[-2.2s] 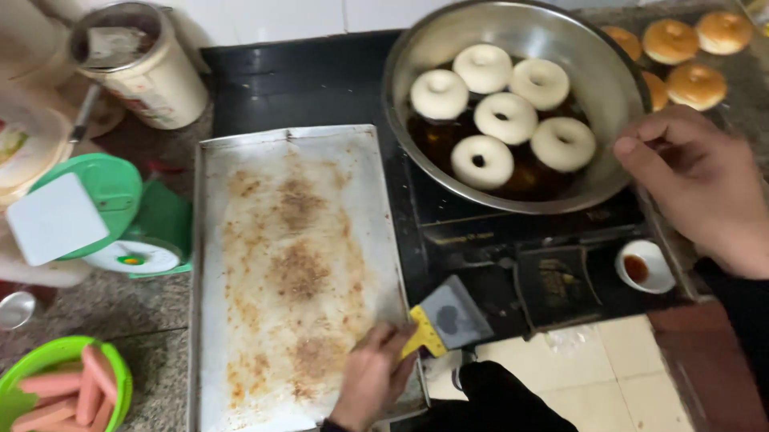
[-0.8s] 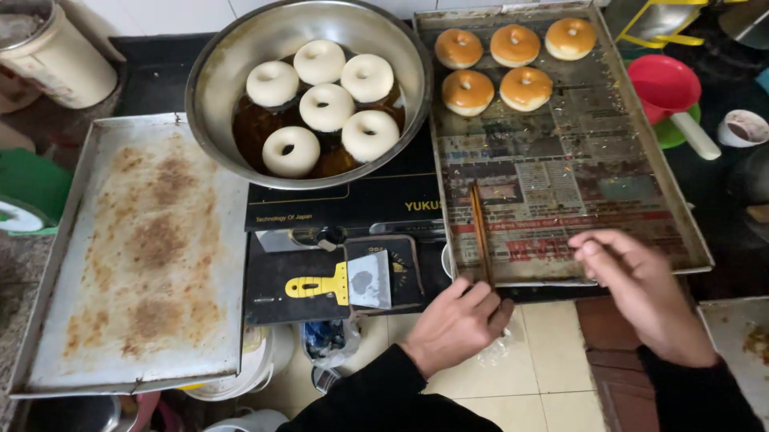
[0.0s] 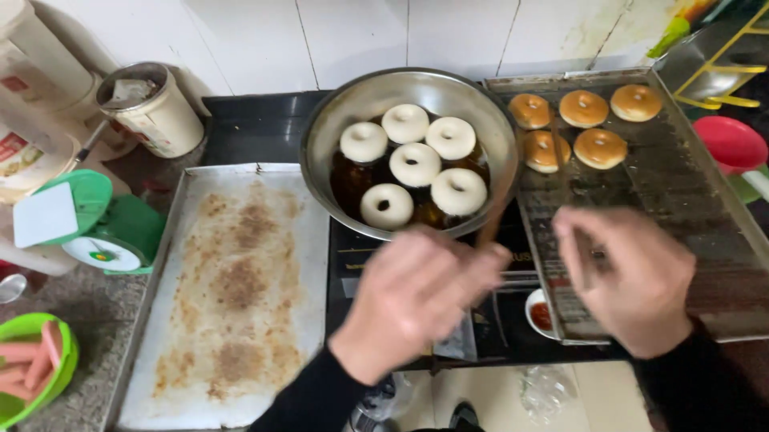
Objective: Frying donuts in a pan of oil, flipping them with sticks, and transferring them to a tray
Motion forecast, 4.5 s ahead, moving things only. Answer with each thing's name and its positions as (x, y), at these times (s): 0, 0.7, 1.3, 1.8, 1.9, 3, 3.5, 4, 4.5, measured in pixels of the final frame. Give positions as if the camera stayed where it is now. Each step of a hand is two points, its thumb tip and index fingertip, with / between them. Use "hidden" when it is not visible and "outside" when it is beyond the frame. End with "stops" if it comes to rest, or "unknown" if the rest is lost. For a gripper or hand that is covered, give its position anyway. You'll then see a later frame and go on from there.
wooden chopstick: (493, 222) (327, 146) (334, 127) (353, 124) (354, 125) (358, 114) (385, 125) (386, 124) (409, 121)
wooden chopstick: (567, 204) (471, 151) (482, 106) (465, 97) (463, 98) (462, 97) (509, 95) (497, 111) (503, 111)
pale ring donut: (405, 122) (405, 122) (405, 122) (405, 122) (403, 124) (386, 93) (384, 54) stops
pale ring donut: (451, 137) (451, 137) (451, 137) (451, 137) (451, 137) (451, 137) (444, 132) (440, 127) (439, 123)
left hand: (492, 275)/(494, 248) (325, 153)/(335, 139) (333, 132)/(337, 120) (344, 116)/(348, 115) (345, 116)/(349, 115) (348, 108)/(353, 106) (378, 118)/(384, 115) (381, 117)/(385, 114) (401, 114)/(405, 112)
right hand: (566, 222)/(564, 220) (486, 159)/(475, 151) (497, 118)/(488, 104) (478, 98)/(469, 98) (476, 101)/(468, 100) (477, 88)/(469, 89) (533, 93)/(524, 90) (521, 108)/(515, 105) (523, 102)/(515, 105)

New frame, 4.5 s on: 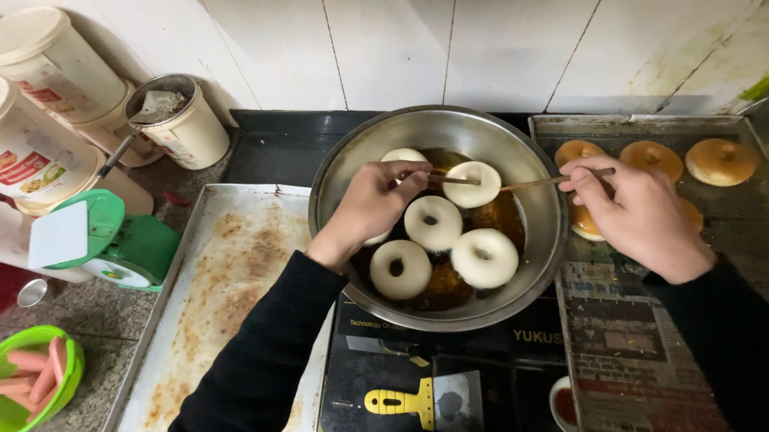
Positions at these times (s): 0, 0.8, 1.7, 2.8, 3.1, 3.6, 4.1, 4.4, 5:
wooden chopstick: (435, 179) (349, 222) (355, 211) (404, 257) (404, 253) (434, 245) (386, 242) (308, 266) (330, 276)
wooden chopstick: (550, 181) (526, 199) (497, 204) (579, 243) (572, 246) (578, 239) (591, 238) (539, 254) (517, 271)
pale ring donut: (471, 184) (454, 176) stops
pale ring donut: (483, 258) (483, 258) (483, 258) (479, 254) (476, 253) (480, 249) (499, 239) (474, 230) (474, 230)
pale ring donut: (400, 269) (400, 269) (400, 269) (400, 269) (400, 269) (400, 269) (400, 269) (400, 269) (419, 274)
left hand: (425, 176)/(432, 169) (329, 217)/(340, 210) (331, 215)/(344, 202) (393, 260)/(404, 249) (392, 255)/(402, 243) (419, 250)/(430, 236) (361, 255)/(375, 236) (287, 275)/(297, 259) (315, 278)/(327, 270)
right hand: (577, 175)/(566, 172) (550, 203)/(538, 194) (518, 204)/(507, 199) (622, 244)/(599, 237) (603, 248)/(588, 236) (608, 239)/(591, 232) (630, 242)/(602, 232) (573, 262)/(553, 249) (544, 287)/(527, 271)

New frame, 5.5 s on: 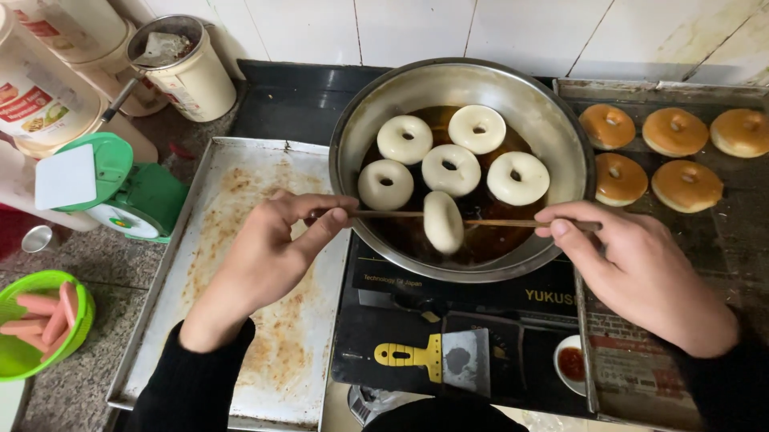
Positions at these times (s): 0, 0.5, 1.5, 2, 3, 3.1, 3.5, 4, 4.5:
wooden chopstick: (367, 214) (409, 225) (320, 191) (335, 206) (333, 210) (329, 198) (340, 207) (364, 177) (441, 212)
wooden chopstick: (529, 223) (568, 225) (502, 198) (488, 210) (511, 203) (531, 186) (529, 182) (497, 208) (556, 248)
pale ring donut: (386, 185) (386, 185) (386, 185) (406, 205) (396, 208) (402, 211) stops
pale ring donut: (442, 222) (448, 227) (490, 228) stops
left hand: (348, 217)/(361, 207) (390, 230)/(400, 215) (309, 200)/(317, 186) (327, 205)/(334, 196) (317, 219)/(331, 203) (308, 214)/(326, 195) (342, 210)/(351, 195) (345, 224)/(358, 196) (429, 283)/(434, 246)
right hand: (556, 229)/(541, 218) (600, 228)/(582, 220) (525, 208)/(508, 194) (506, 222)/(497, 208) (538, 210)/(522, 193) (570, 194)/(548, 174) (565, 191)/(549, 177) (518, 242)/(507, 215) (576, 306)/(558, 267)

